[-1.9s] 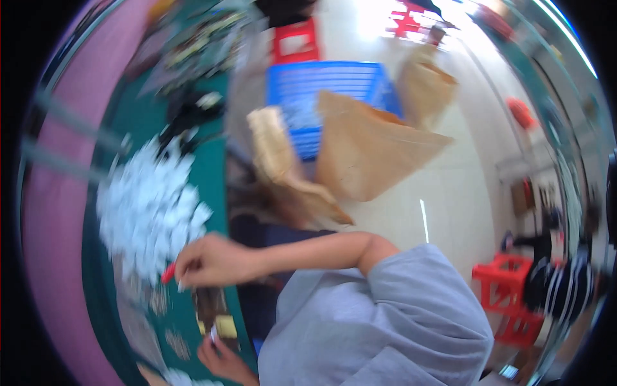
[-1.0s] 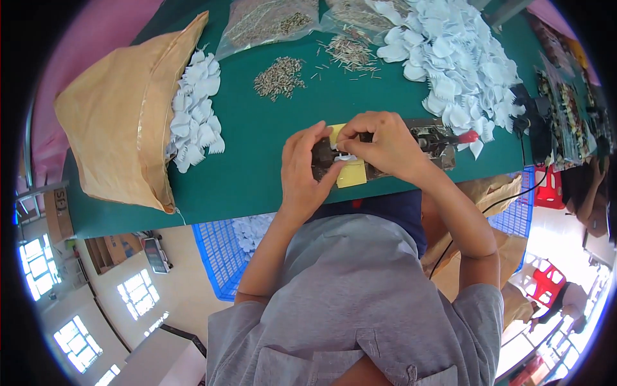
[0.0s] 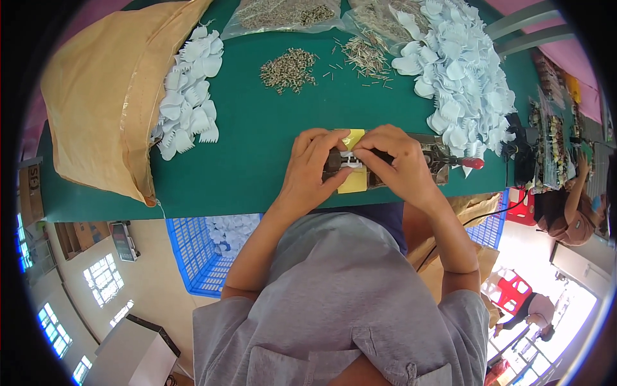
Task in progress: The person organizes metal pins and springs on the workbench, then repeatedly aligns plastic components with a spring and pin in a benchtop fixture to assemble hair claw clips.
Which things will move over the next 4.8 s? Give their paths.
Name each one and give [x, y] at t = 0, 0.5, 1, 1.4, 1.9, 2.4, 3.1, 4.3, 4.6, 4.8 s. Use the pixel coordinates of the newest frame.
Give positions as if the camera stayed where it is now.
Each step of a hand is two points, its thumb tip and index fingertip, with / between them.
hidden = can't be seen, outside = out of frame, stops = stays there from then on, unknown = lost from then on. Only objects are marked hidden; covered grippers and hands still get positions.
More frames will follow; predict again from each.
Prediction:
red-handled fixture lever: [472, 163] [472, 163] [480, 161] [486, 164] hidden hidden [465, 162] stops
thin metal pin: hidden hidden hidden hidden [389, 90] [407, 93] [360, 155] stops
left hand: [347, 171]/[346, 134] [348, 169]/[347, 136] [349, 170]/[357, 152] [350, 170]/[356, 152] [349, 173]/[354, 155] [351, 168]/[357, 149] [348, 167]/[352, 140] stops
right hand: [361, 155]/[361, 150] [360, 156]/[360, 150] [490, 150]/[488, 143] [498, 148]/[494, 141] [393, 92]/[395, 88] [410, 102]/[412, 97] [367, 159]/[369, 156] [355, 176]/[356, 163] [356, 196]/[354, 181] [406, 214]/[404, 205]

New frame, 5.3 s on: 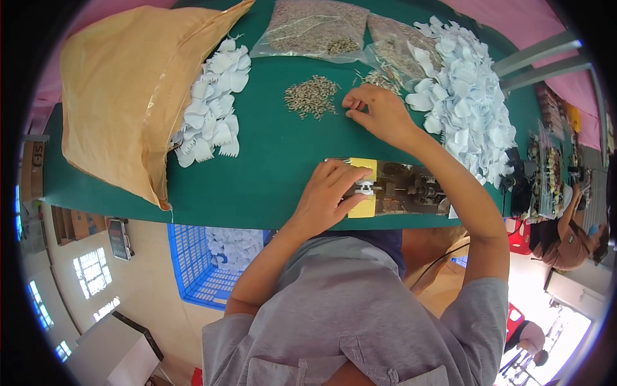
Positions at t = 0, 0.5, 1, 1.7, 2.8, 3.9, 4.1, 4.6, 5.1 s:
white claw clip half: [363, 192] [367, 193] [367, 192] [364, 192] [364, 190] [355, 188] [355, 184] [307, 236] hidden
white claw clip half: [364, 183] [368, 184] [368, 184] [362, 183] [362, 181] [355, 182] [356, 179] [304, 230] hidden
red-handled fixture lever: [465, 193] [465, 193] [465, 193] [465, 193] [465, 193] [491, 195] [470, 184] [478, 194] [481, 192]
small metal spring: hidden hidden [337, 111] [364, 186] [363, 185] [355, 185] [356, 181] hidden hidden
left hand: [365, 198]/[367, 174] [366, 198]/[369, 173] [366, 199]/[369, 174] [364, 197]/[362, 177] [364, 197]/[363, 173] [358, 191]/[356, 181] [358, 189]/[356, 180] [310, 240]/[305, 222] [245, 141]/[226, 136]
right hand: [350, 115]/[348, 107] [348, 119]/[350, 112] [340, 116]/[342, 112] [372, 186]/[374, 183] [370, 186]/[374, 176] [505, 169]/[493, 192] [450, 156]/[454, 174] [507, 169]/[498, 183] [507, 170]/[499, 183]

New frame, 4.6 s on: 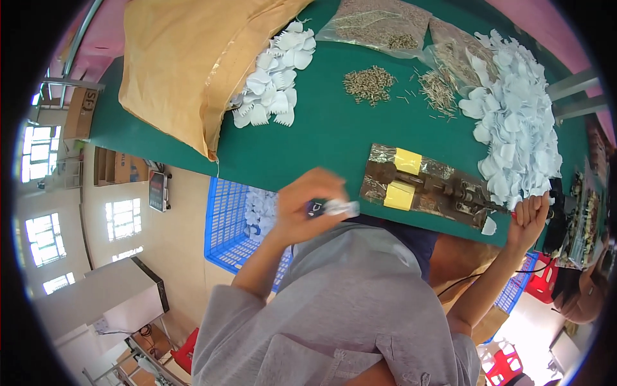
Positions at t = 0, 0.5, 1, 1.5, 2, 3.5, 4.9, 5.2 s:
white claw clip half: hidden hidden [261, 122] [394, 202] hidden [405, 184] stops
white claw clip half: hidden hidden hidden [464, 102] [409, 168] hidden hidden hidden
red-handled fixture lever: [515, 214] [519, 212] [512, 211] [503, 209] stops
left hand: [341, 216]/[340, 196] [300, 116]/[282, 108] [261, 128]/[235, 99] [391, 206]/[396, 201] [396, 188]/[402, 182] [396, 187]/[409, 174] [399, 188]/[412, 172] [400, 189]/[414, 174]
right hand: [548, 195]/[537, 208] [548, 196]/[537, 208] [498, 148]/[500, 145] [468, 104]/[461, 95] [416, 176]/[410, 167] [455, 141]/[458, 139] [413, 111]/[413, 105] [391, 100]/[393, 95]

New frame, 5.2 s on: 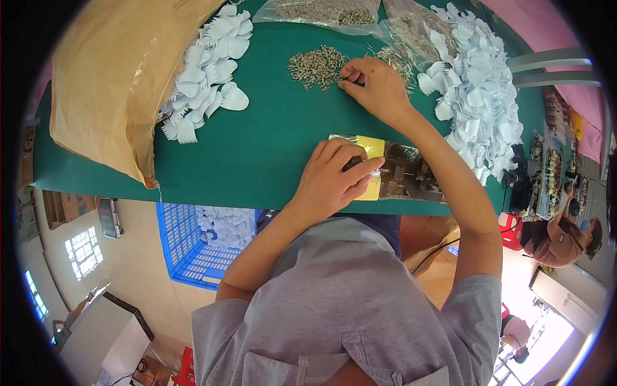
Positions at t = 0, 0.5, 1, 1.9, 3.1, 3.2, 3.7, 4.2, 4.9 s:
white claw clip half: [375, 174] [375, 172] [372, 173] [368, 172] [371, 173] [372, 172] [365, 168] [359, 166] hidden
red-handled fixture lever: [472, 185] [472, 185] [472, 185] [472, 185] [472, 185] [472, 185] [495, 191] [488, 188] [484, 184]
small metal spring: [340, 80] [370, 108] [371, 126] [370, 166] [372, 169] [372, 168] [365, 165] [360, 164] hidden
left hand: [366, 180]/[380, 163] [365, 178]/[381, 162] [365, 180]/[375, 162] [362, 178]/[362, 155] [372, 178]/[370, 166] [371, 176]/[370, 165] [368, 172]/[367, 162] [361, 169]/[361, 161] [209, 188]/[197, 173]
right hand: [345, 82]/[346, 77] [376, 107]/[380, 107] [387, 121]/[388, 119] [378, 166]/[381, 162] [464, 159]/[462, 151] [476, 178]/[469, 175] [513, 168]/[498, 193] [486, 154]/[479, 177] [513, 164]/[504, 187]

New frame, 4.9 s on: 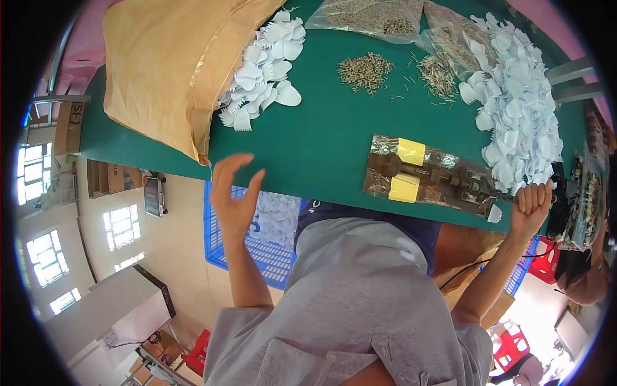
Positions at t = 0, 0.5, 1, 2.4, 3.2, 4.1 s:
white claw clip half: [288, 95] [283, 98] [351, 161] [379, 166] [441, 199] [438, 208]
white claw clip half: hidden hidden [517, 159] [471, 185] hidden hidden
red-handled fixture lever: [521, 200] [514, 200] hidden [506, 198] stops
left hand: [258, 174]/[249, 158] [275, 101]/[286, 94] [337, 161]/[340, 150] [380, 173]/[385, 165] [462, 201]/[472, 203] [464, 200]/[473, 203]
right hand: [550, 182]/[541, 206] [538, 182]/[528, 199] [511, 157]/[520, 150] [467, 197]/[472, 195] [548, 284]/[535, 264] [540, 271]/[533, 258]

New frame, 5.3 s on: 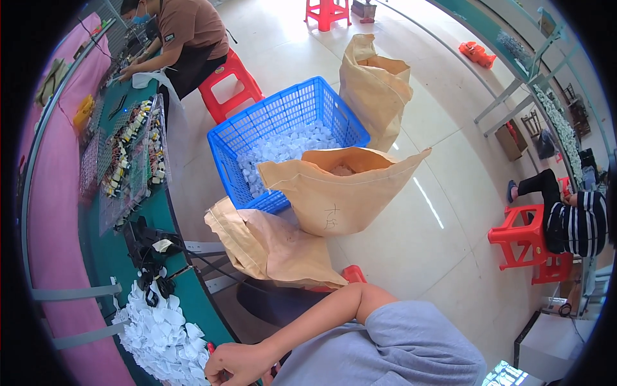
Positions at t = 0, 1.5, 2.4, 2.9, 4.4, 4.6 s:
left hand: [256, 336]/[249, 333] [266, 317]/[261, 314] [274, 353]/[269, 351] outside outside outside
right hand: outside/[226, 383] outside outside outside outside outside

